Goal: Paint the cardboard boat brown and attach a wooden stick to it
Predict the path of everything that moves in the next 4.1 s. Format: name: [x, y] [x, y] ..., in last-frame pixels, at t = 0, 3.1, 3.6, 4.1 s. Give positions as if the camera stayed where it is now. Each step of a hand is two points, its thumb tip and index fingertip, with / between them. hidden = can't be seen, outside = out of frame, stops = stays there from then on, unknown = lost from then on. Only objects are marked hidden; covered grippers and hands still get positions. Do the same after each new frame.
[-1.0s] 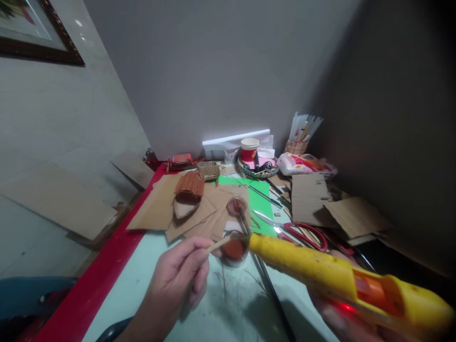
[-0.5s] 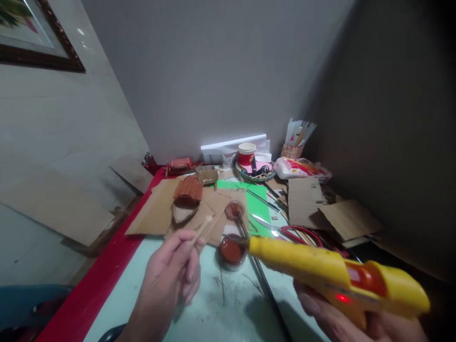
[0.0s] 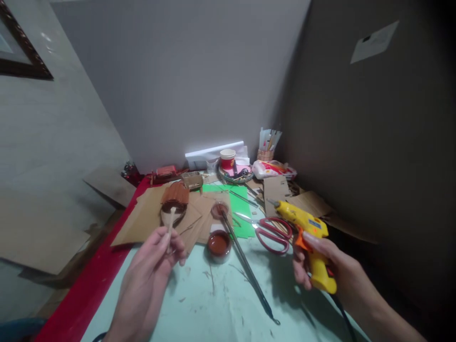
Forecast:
yellow hot glue gun: [309, 233] [267, 269] stops
thin wooden stick: [170, 231] hidden hidden [211, 304]
brown painted cardboard boat: [175, 201] [173, 198] [169, 225] hidden
left hand: [172, 235]/[176, 236] [158, 225]/[169, 225] [148, 279]/[159, 271] unknown

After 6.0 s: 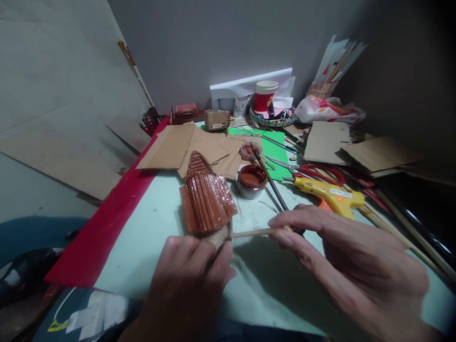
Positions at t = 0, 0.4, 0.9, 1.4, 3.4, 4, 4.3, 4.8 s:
thin wooden stick: [259, 232] [254, 231] [246, 227] [245, 227] [221, 229] [223, 228] [223, 229] [234, 219]
brown painted cardboard boat: [208, 205] [209, 203] [208, 203] [208, 203] [208, 199] [204, 197] stops
left hand: [226, 258]/[229, 245] [227, 260]/[229, 245] [225, 262]/[226, 249] [223, 261]/[226, 249] [204, 264]/[213, 251] [191, 257]/[199, 250] [186, 252]/[192, 246] [192, 255]/[202, 246]
right hand: [278, 231]/[276, 235] [274, 233]/[273, 235] [260, 226]/[260, 229] [257, 228]/[254, 230] [257, 239]/[230, 250] [244, 233]/[230, 232] [241, 231]/[230, 232] [253, 214]/[249, 220]

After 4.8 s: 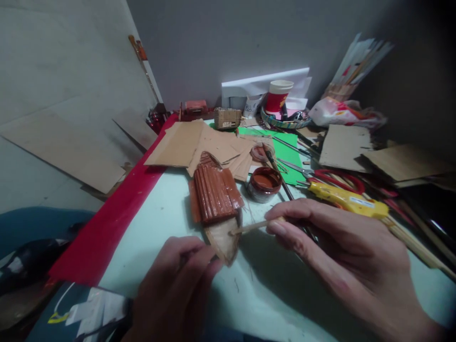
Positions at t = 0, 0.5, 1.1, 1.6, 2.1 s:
thin wooden stick: [255, 226] [250, 233] [244, 239] [239, 244] [235, 245]
left hand: [203, 260]/[215, 252] [223, 268]/[237, 264] [216, 268]/[227, 263] [210, 260]/[223, 251] [208, 254]/[222, 251]
right hand: [277, 222]/[273, 228] [286, 240]/[263, 240] [288, 263]/[259, 277] [280, 276]/[257, 285] [300, 279]/[249, 270]

